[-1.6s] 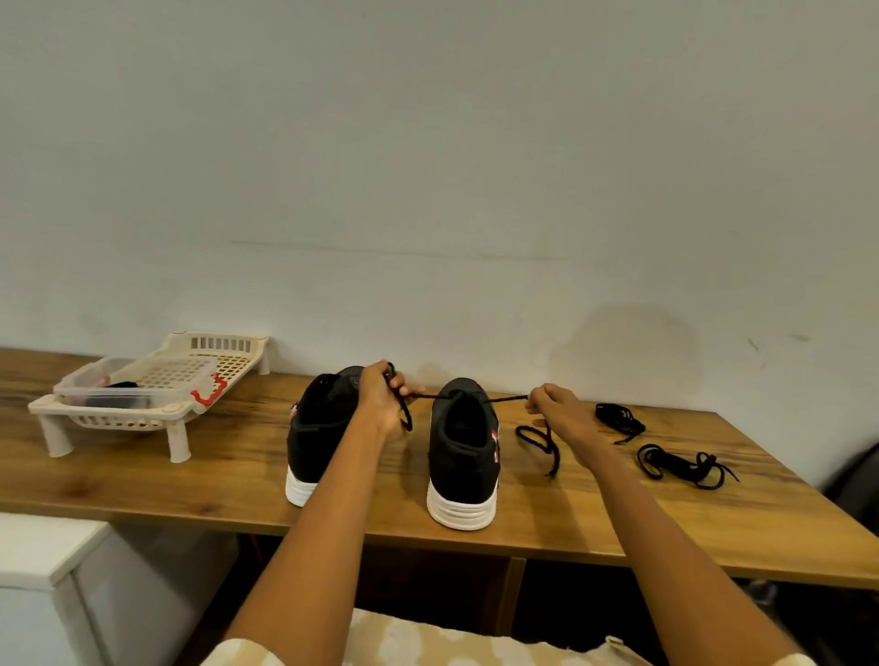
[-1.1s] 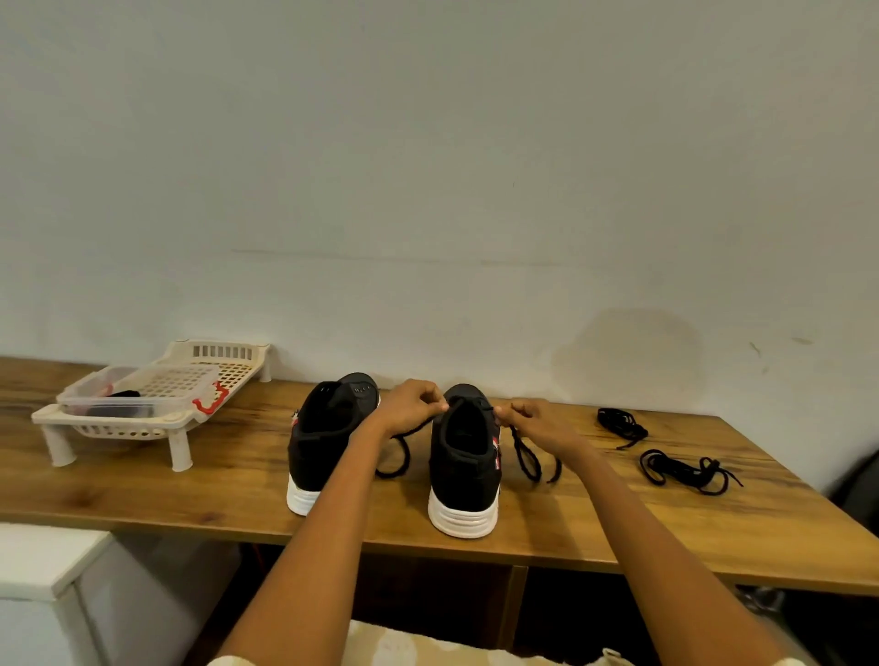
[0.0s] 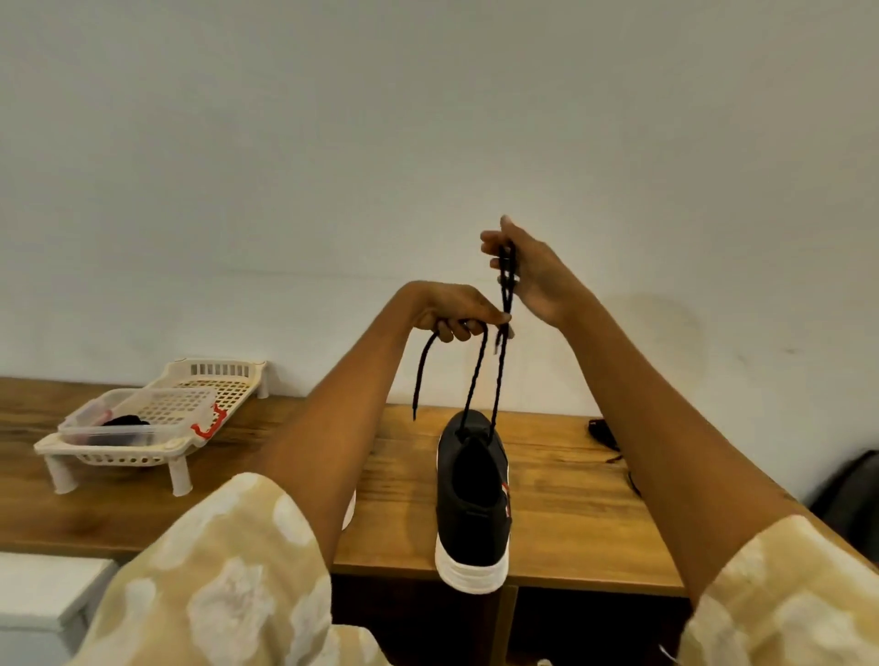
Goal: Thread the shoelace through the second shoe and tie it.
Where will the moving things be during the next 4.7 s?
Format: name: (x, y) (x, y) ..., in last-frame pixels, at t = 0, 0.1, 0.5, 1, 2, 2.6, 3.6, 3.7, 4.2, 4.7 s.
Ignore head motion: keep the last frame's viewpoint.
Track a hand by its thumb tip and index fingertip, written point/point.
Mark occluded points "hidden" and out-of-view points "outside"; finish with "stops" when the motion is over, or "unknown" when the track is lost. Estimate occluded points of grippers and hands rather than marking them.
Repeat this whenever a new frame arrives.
black shoelace: (492, 357) (491, 336) (473, 341) (465, 352) (466, 331) (471, 330) (478, 436) (474, 436) (476, 446) (483, 441)
left hand: (508, 322)/(501, 339) (513, 293)/(510, 313) (480, 268)/(485, 295) (452, 274)/(472, 293) (455, 253)/(453, 256) (458, 265)/(471, 299) (401, 414)/(404, 414) (407, 423)/(412, 418) (461, 440)/(464, 434) (456, 444)/(461, 441)
right hand: (503, 222)/(478, 241) (520, 189)/(482, 215) (501, 293)/(490, 342) (525, 361)/(515, 379) (458, 294)/(447, 305) (470, 303)/(470, 308) (630, 466)/(622, 477) (596, 483)/(598, 476) (488, 448)/(496, 457) (509, 441)/(520, 458)

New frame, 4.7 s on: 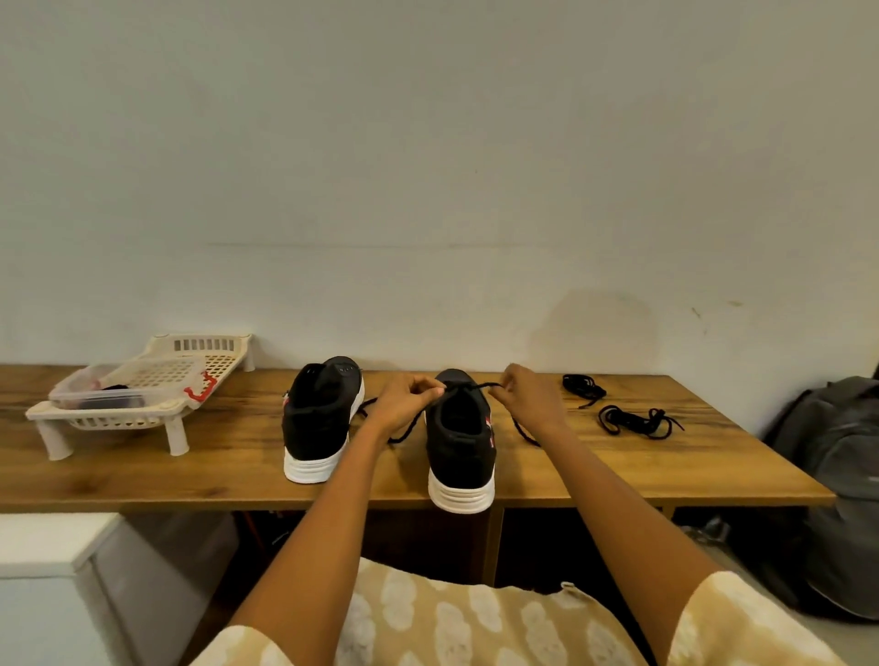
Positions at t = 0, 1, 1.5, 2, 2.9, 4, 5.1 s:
black sneaker with white sole: (460, 445) (482, 444) (484, 442) (484, 444) (487, 442) stops
black shoelace: (467, 387) (478, 384) (484, 387) (467, 369) (474, 385) (473, 373) (493, 387)
left hand: (442, 391)/(447, 389) (470, 392)/(471, 387) (456, 388)/(456, 398) (481, 360)/(474, 375) (468, 381)/(480, 376) (422, 323)/(424, 328) (489, 381)/(487, 383)
right hand: (491, 385)/(501, 400) (492, 364)/(479, 373) (502, 360)/(483, 371) (469, 373)/(458, 379) (488, 374)/(471, 374) (493, 371)/(483, 361) (507, 403)/(525, 419)

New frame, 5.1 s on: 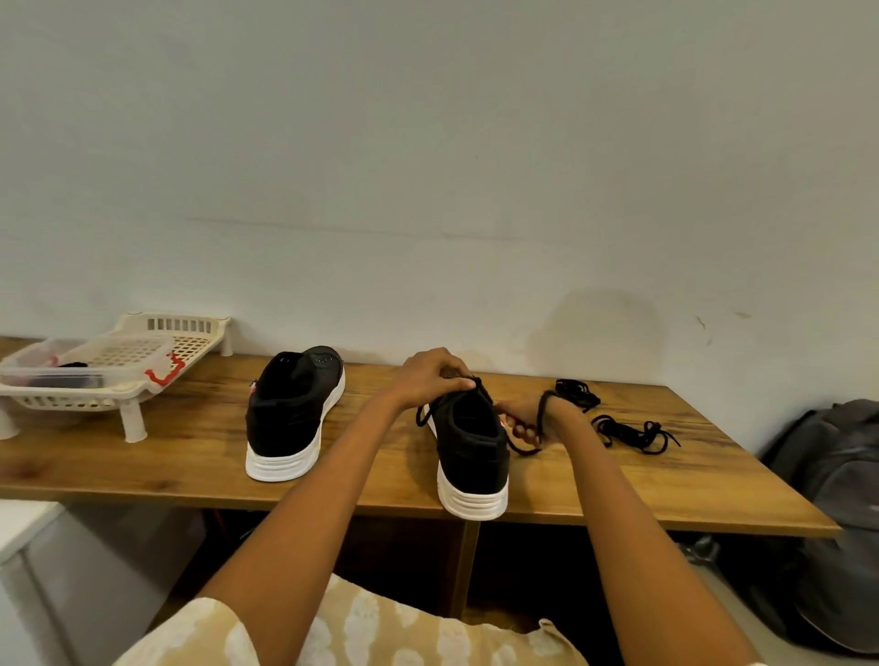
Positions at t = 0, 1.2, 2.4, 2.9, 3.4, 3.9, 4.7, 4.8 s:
black shoelace: (478, 389) (496, 375) (477, 384) (483, 379) (483, 372) (484, 377) (477, 376) (475, 375)
left hand: (474, 382)/(472, 383) (475, 385)/(475, 386) (466, 381)/(473, 375) (473, 382)/(476, 376) (474, 372)/(469, 368) (472, 367)/(468, 365) (473, 368)/(470, 381) (471, 368)/(470, 380)
right hand: (492, 406)/(510, 425) (578, 324)/(559, 334) (479, 369)/(468, 383) (502, 351)/(499, 356) (486, 380)/(481, 390) (486, 398)/(493, 414) (486, 374)/(478, 368) (482, 376)/(475, 369)

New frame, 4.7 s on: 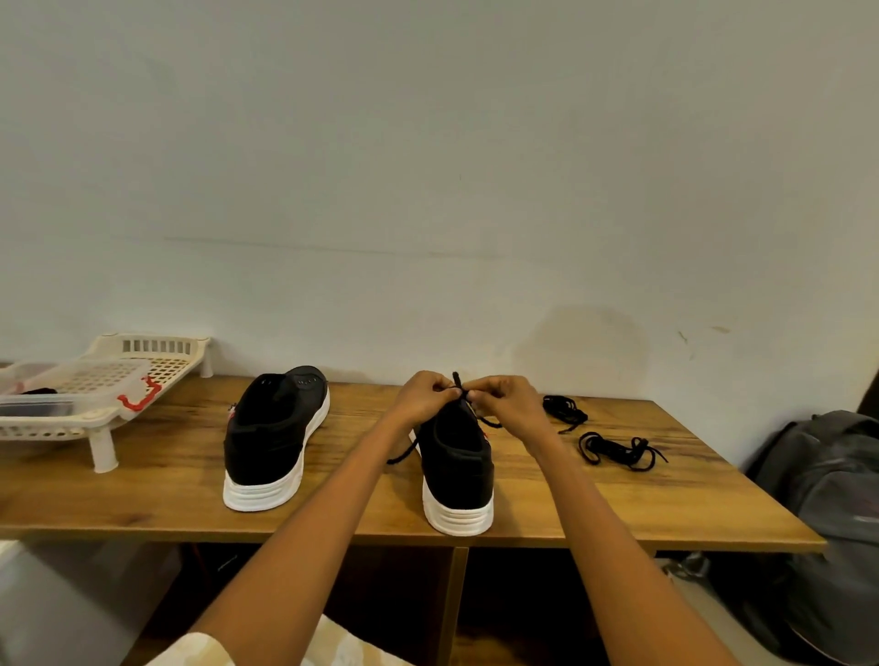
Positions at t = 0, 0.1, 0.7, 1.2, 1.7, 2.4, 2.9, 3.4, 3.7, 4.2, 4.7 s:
black shoelace: (463, 395) (462, 394) (471, 398) (463, 396) (458, 396) (462, 398) (458, 397) (441, 386) (459, 402) (461, 402) (460, 393)
left hand: (460, 388)/(456, 401) (457, 388)/(457, 400) (456, 392)/(460, 386) (454, 392)/(456, 387) (459, 392)/(452, 384) (456, 395)/(460, 388) (457, 391)/(453, 387) (350, 307)/(369, 329) (445, 390)/(451, 400) (446, 396)/(448, 395) (456, 389)/(448, 394)
right hand: (472, 394)/(464, 388) (469, 396)/(461, 389) (474, 349)/(465, 348) (460, 387)/(459, 397) (455, 395)/(455, 399) (485, 377)/(483, 384) (457, 400)/(452, 391) (461, 395)/(454, 394) (458, 388)/(453, 398) (458, 389)/(450, 401) (457, 394)/(455, 394)

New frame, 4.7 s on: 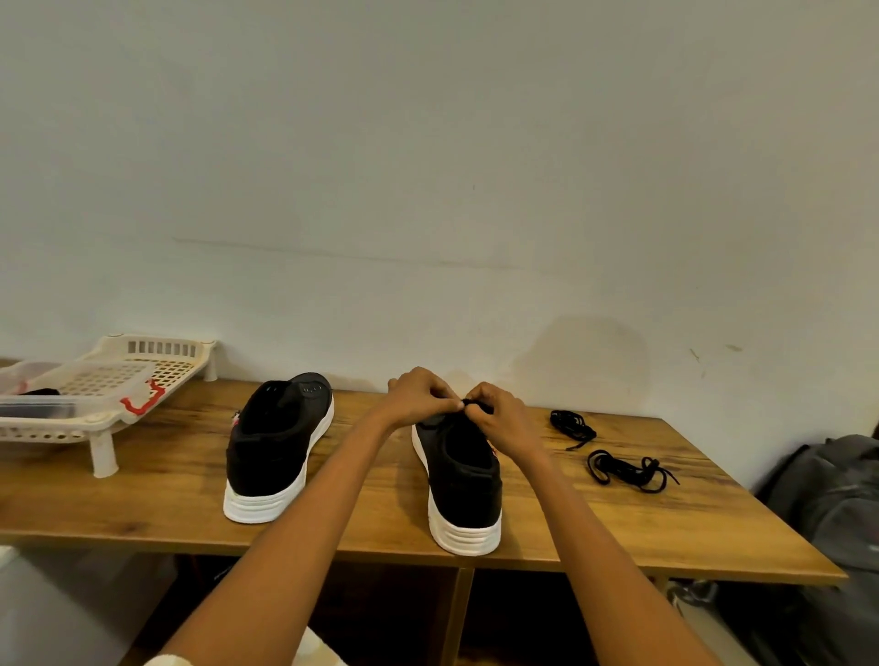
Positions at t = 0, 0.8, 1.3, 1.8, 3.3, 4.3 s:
left hand: (465, 402)/(456, 407) (452, 405)/(461, 404) (447, 377)/(433, 377) (447, 400)/(438, 380) (457, 399)/(453, 403) (438, 408)/(437, 415)
right hand: (465, 407)/(464, 407) (464, 407)/(469, 405) (456, 406)/(457, 403) (454, 407)/(461, 408) (484, 380)/(487, 379) (485, 406)/(479, 424)

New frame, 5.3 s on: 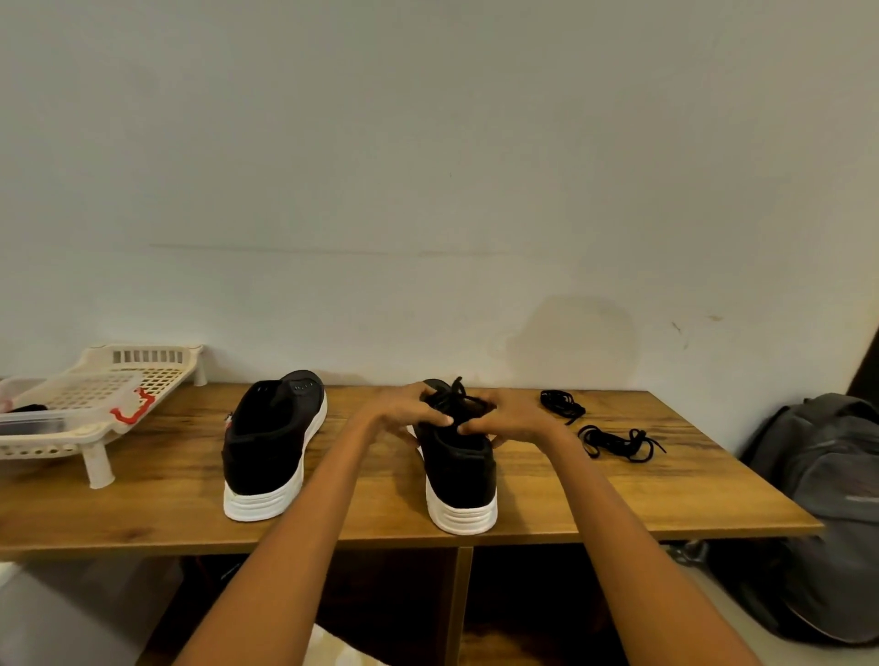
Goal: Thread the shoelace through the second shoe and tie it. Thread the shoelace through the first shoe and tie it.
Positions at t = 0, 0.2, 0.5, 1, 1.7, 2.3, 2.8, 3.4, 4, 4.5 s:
black sneaker with white sole: (459, 463) (461, 448) (460, 442) (456, 426) stops
black shoelace: (19, 417) (19, 417) (19, 417) (19, 417) (26, 421) (33, 390) (143, 210) (320, 257) (364, 373) (406, 317)
left hand: (448, 421)/(439, 397) (443, 407)/(437, 385) (444, 387)/(426, 376) (142, 350)/(149, 341) (12, 388)/(11, 374) (53, 346)/(43, 346) outside (179, 179)/(170, 186) (373, 279)/(366, 287) (348, 288)/(348, 296)
right hand: (459, 425)/(457, 408) (475, 408)/(476, 407) (463, 386)/(477, 384) (169, 335)/(162, 330) (93, 380)/(73, 370) (108, 361)/(100, 338) (155, 310)/(158, 315) (422, 189)/(405, 209) (365, 319)/(366, 304) (450, 298)/(443, 299)

